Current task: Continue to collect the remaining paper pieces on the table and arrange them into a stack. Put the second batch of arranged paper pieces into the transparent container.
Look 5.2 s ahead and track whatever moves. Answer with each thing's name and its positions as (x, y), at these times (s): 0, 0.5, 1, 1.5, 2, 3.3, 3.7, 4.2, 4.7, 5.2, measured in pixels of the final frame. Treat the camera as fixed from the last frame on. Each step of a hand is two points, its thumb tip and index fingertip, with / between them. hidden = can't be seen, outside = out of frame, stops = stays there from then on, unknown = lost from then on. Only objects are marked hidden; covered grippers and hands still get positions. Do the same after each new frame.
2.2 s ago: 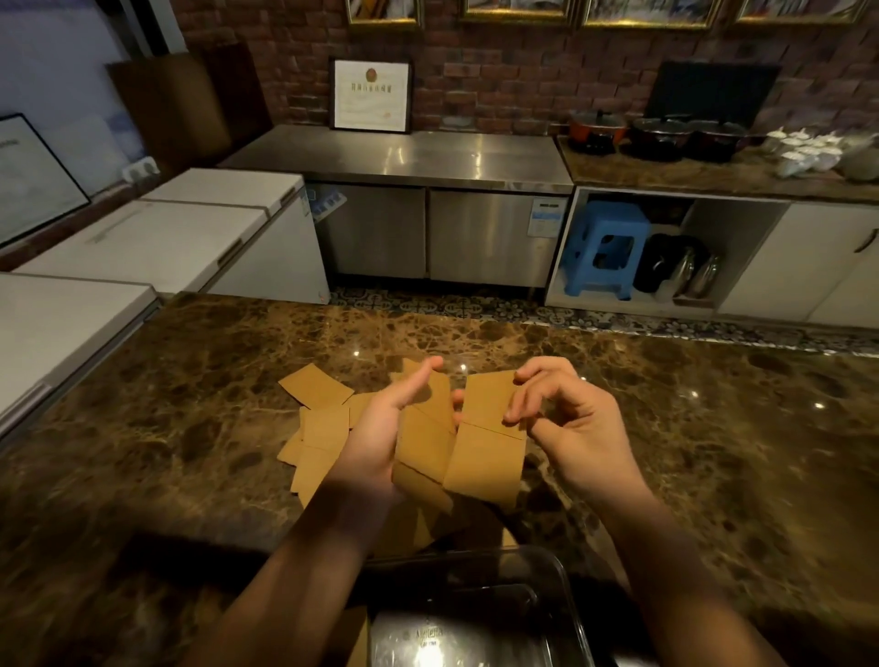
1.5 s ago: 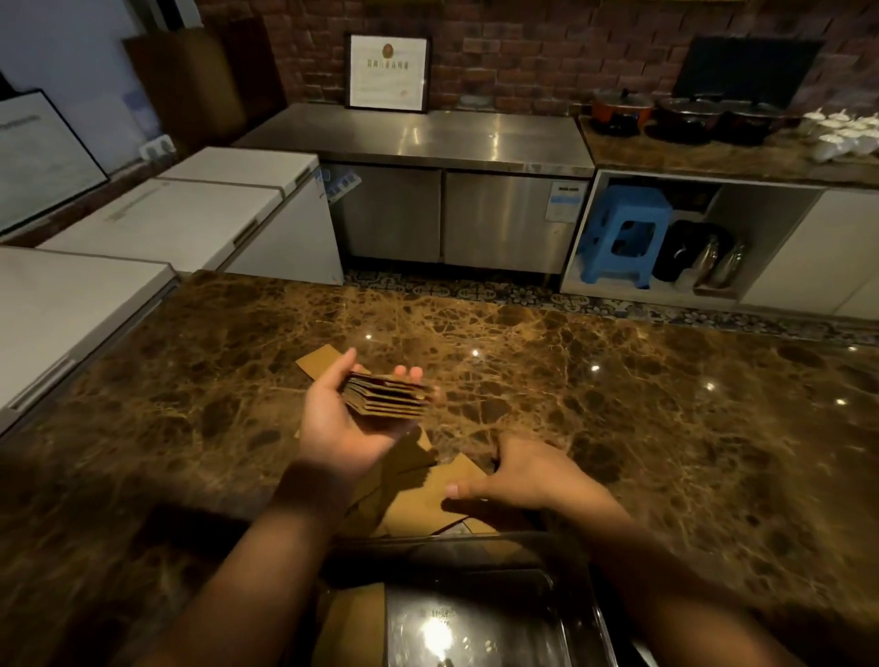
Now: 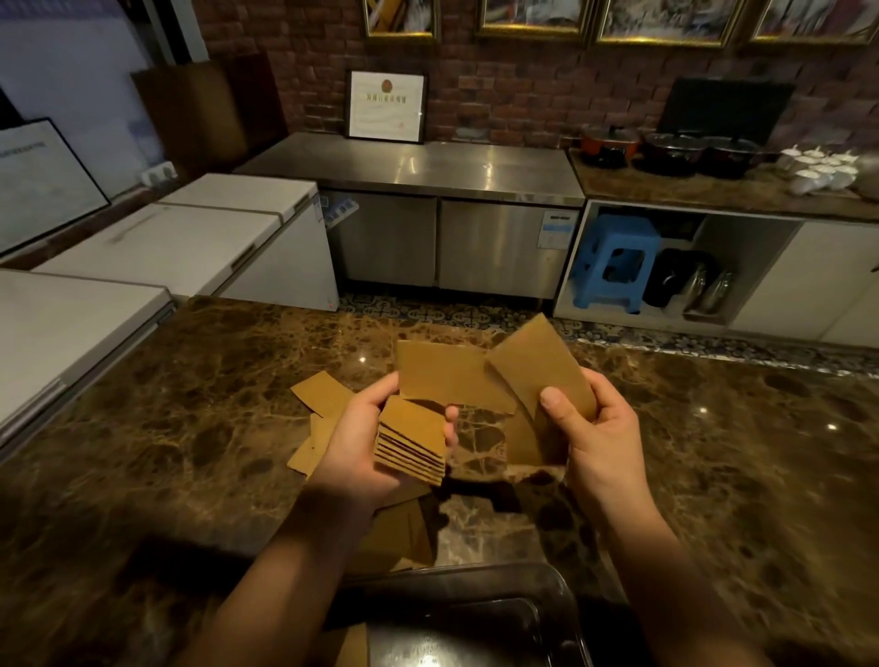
stack of brown paper sleeves: (411, 437) (403, 406) (428, 425) (425, 444) (423, 440) (433, 434) (390, 424) (523, 395) (552, 453) (558, 453)
left hand: (415, 372)/(456, 388) (428, 403)/(398, 334) (437, 374)/(436, 352) (435, 380)/(454, 383) (428, 366)/(458, 380) (427, 402)/(437, 372) (385, 394)/(385, 360) (512, 368)/(456, 318) (530, 405)/(537, 407) (530, 405)/(542, 424)
right hand: (546, 392)/(551, 366) (583, 380)/(561, 370) (494, 399)/(492, 393) (532, 375)/(531, 355) (506, 401)/(514, 382) (479, 428)/(446, 377) (374, 476)/(369, 414) (525, 403)/(537, 379) (593, 436)/(595, 422) (550, 458)/(581, 428)

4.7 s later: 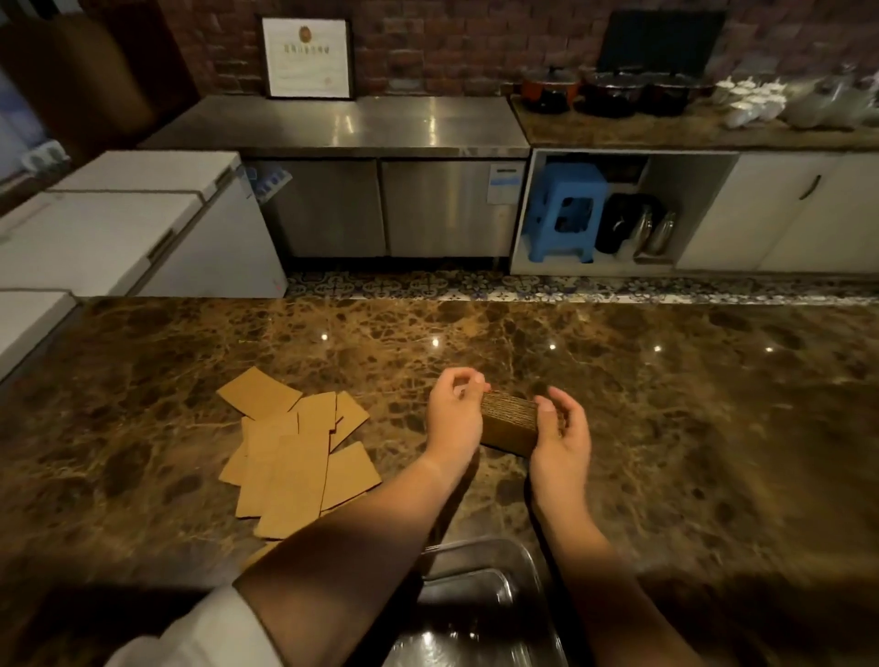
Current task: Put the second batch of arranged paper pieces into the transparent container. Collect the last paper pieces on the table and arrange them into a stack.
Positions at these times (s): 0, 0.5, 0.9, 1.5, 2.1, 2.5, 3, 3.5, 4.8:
stack of brown paper sleeves: (508, 421) (514, 419) (523, 402) (393, 655) outside outside stops
batch of brown paper sleeves: (293, 461) (293, 461) (293, 461) (293, 461) (293, 461) (293, 461) (304, 455) (258, 406) (304, 406)
left hand: (478, 376)/(485, 378) (479, 377)/(493, 395) (516, 400)/(495, 337) (309, 664)/(274, 527) outside/(227, 607) (256, 535)/(254, 513) (307, 458)/(283, 446) (242, 380)/(271, 361) (292, 376)/(289, 321)
right hand: (545, 401)/(546, 387) (503, 431)/(533, 394) (518, 430)/(547, 396) outside/(389, 589) outside (292, 590)/(338, 583) (312, 511)/(339, 457) (386, 401)/(370, 402) (469, 330)/(394, 370)

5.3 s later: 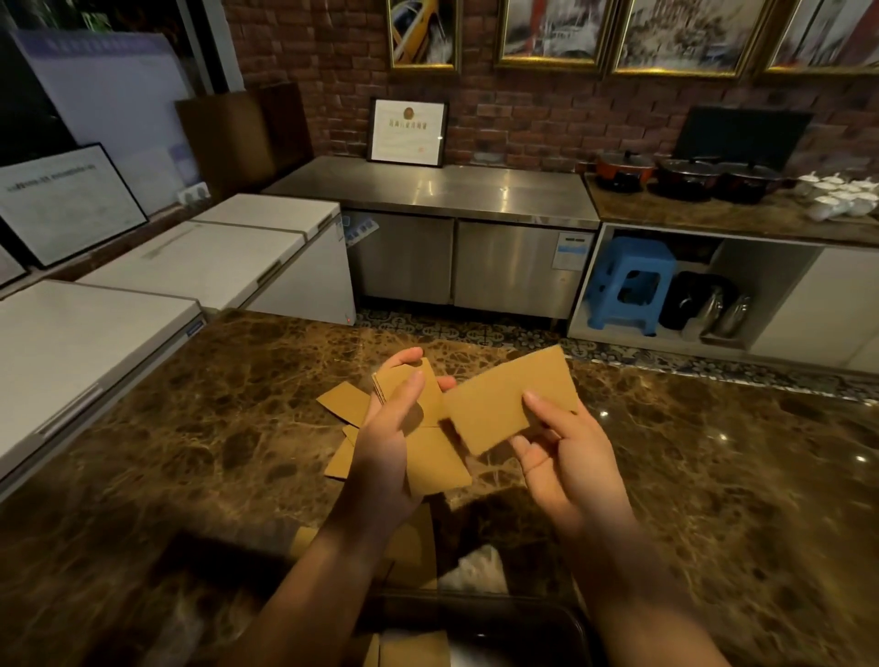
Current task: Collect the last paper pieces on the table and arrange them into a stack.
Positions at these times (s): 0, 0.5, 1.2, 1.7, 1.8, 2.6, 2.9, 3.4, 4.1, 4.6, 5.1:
batch of brown paper sleeves: (423, 429) (402, 415) (300, 453) (361, 441) (394, 443) (391, 440) (402, 426) (409, 461) (399, 435) (278, 480) (299, 482)
left hand: (421, 370)/(424, 354) (428, 389)/(403, 343) (282, 419)/(277, 404) (367, 379)/(367, 368) (421, 389)/(417, 367) (398, 362)/(423, 374) (410, 408)/(413, 361) (410, 389)/(429, 392) (405, 399)/(404, 359) (274, 432)/(284, 425) (294, 434)/(301, 430)
right hand: (521, 398)/(526, 377) (452, 434)/(474, 428) (359, 567)/(407, 519) (474, 422)/(461, 415) (462, 420)/(446, 411) (474, 460)/(457, 450) (527, 397)/(526, 393) (505, 396)/(495, 383) (428, 506)/(403, 465) (379, 409)/(385, 387) (423, 478)/(424, 462)

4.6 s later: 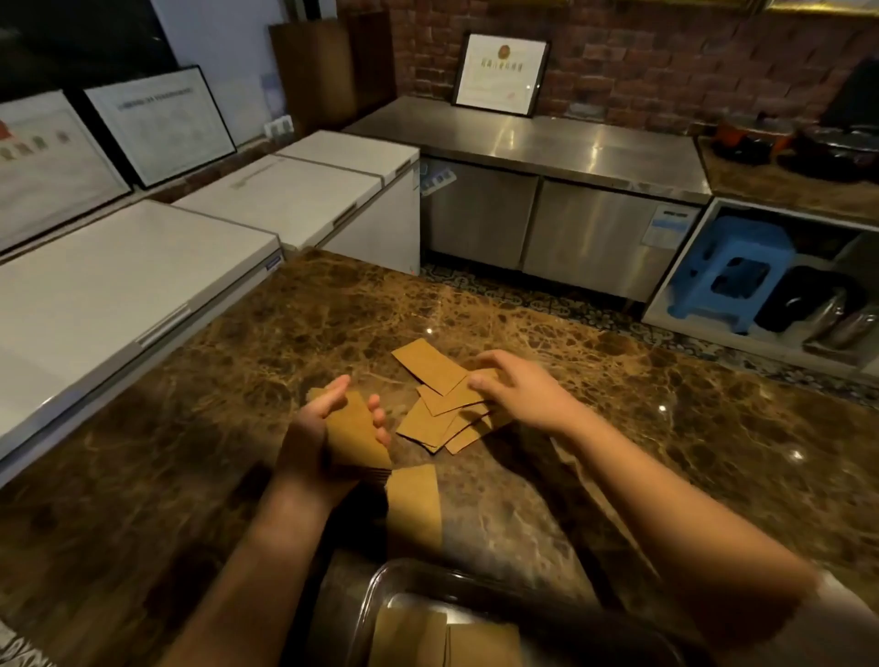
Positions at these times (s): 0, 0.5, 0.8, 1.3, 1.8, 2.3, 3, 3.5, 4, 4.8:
batch of brown paper sleeves: (356, 432) (376, 437) (370, 423) (369, 424) (372, 417) (468, 413) (461, 434) (467, 387) (481, 410) (470, 423)
left hand: (357, 382)/(366, 376) (376, 388)/(380, 383) (359, 376)/(366, 373) (355, 374)/(363, 366) (361, 373)/(354, 354) (508, 421)/(495, 346) (511, 367)/(547, 387) (488, 385)/(475, 307) (495, 382)/(506, 374) (501, 407)/(523, 373)
right hand: (465, 376)/(470, 352) (501, 456)/(501, 438) (485, 463)/(482, 435) (479, 484)/(457, 408) (494, 436)/(497, 421) (570, 401)/(574, 377) (550, 451)/(572, 449) (604, 409)/(608, 365) (562, 416)/(561, 383) (598, 442)/(581, 408)

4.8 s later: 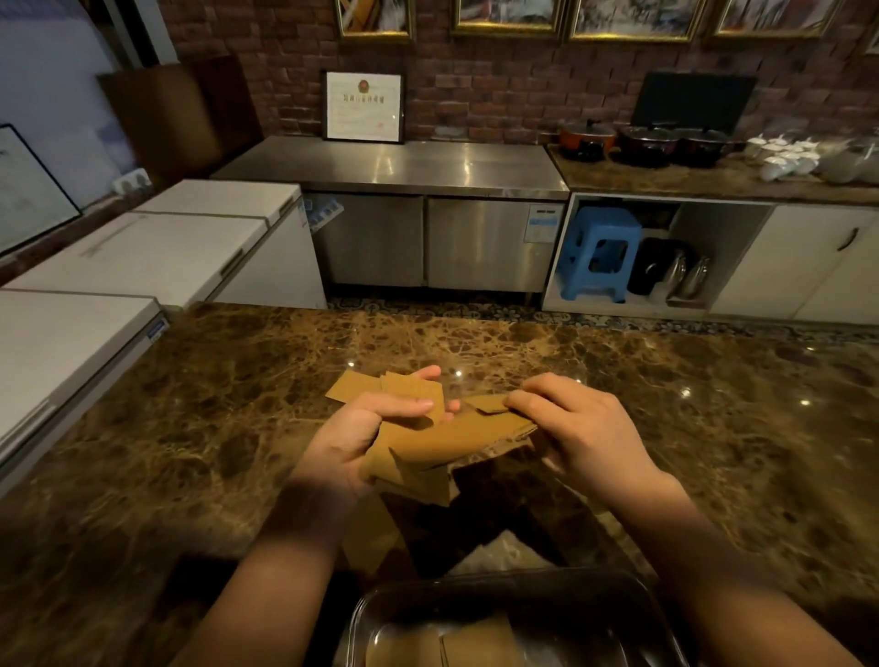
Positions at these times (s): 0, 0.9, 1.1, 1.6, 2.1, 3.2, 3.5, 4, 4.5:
batch of brown paper sleeves: (412, 437) (432, 429) (426, 438) (420, 398) (415, 423) (271, 464) (286, 460) (326, 451) (415, 427)
left hand: (437, 412)/(450, 376) (434, 355)/(440, 354) (430, 350)/(462, 367) (416, 367)/(417, 326) (395, 353)/(424, 364) (237, 425)/(258, 426) (252, 420)/(273, 421) (293, 392)/(304, 382) (360, 359)/(396, 344)
right hand: (531, 420)/(509, 393) (516, 374)/(516, 349) (509, 411)/(524, 389) (501, 414)/(494, 382) (506, 395)/(517, 375) (352, 531)/(359, 480) (353, 398)/(360, 373) (386, 365)/(394, 356) (467, 434)/(446, 423)

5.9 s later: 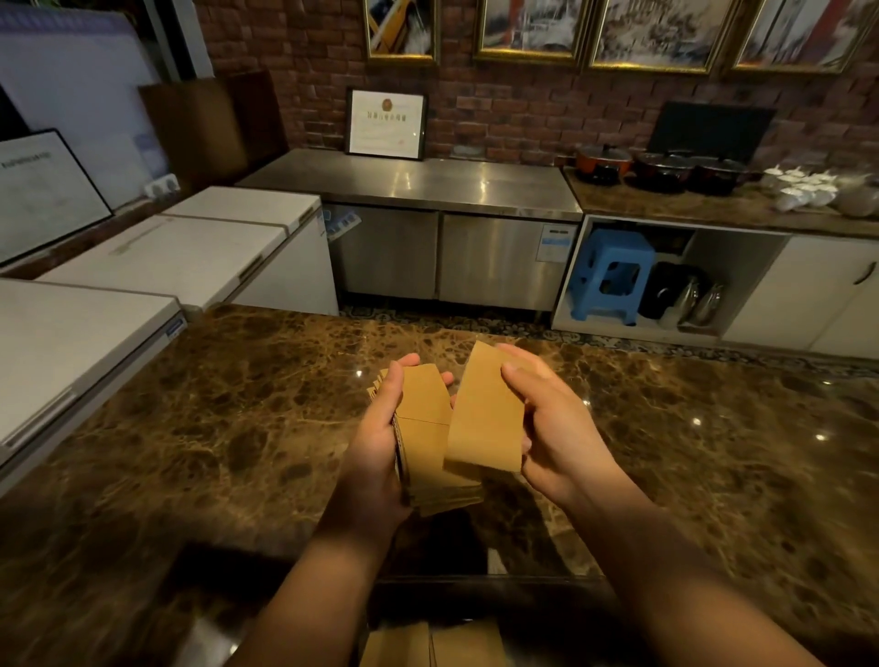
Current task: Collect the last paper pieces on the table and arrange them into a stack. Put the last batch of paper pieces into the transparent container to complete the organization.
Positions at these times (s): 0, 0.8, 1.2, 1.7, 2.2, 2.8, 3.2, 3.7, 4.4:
batch of brown paper sleeves: (430, 437) (399, 399) (447, 372) (556, 404) (546, 434) (552, 441) (543, 441) (543, 440) (555, 430)
left hand: (398, 367)/(424, 359) (376, 350)/(369, 335) (445, 337)/(437, 322) (549, 357)/(534, 359) (521, 391)/(533, 400) (511, 398)/(510, 379) (512, 404)/(521, 393) (510, 397)/(521, 385) (535, 436)/(523, 371)
right hand: (502, 362)/(493, 351) (480, 402)/(467, 396) (463, 383)/(463, 372) (562, 430)/(573, 389) (579, 410)/(565, 415) (615, 406)/(593, 404) (582, 424)/(569, 410) (592, 423)/(568, 418) (546, 456)/(570, 423)

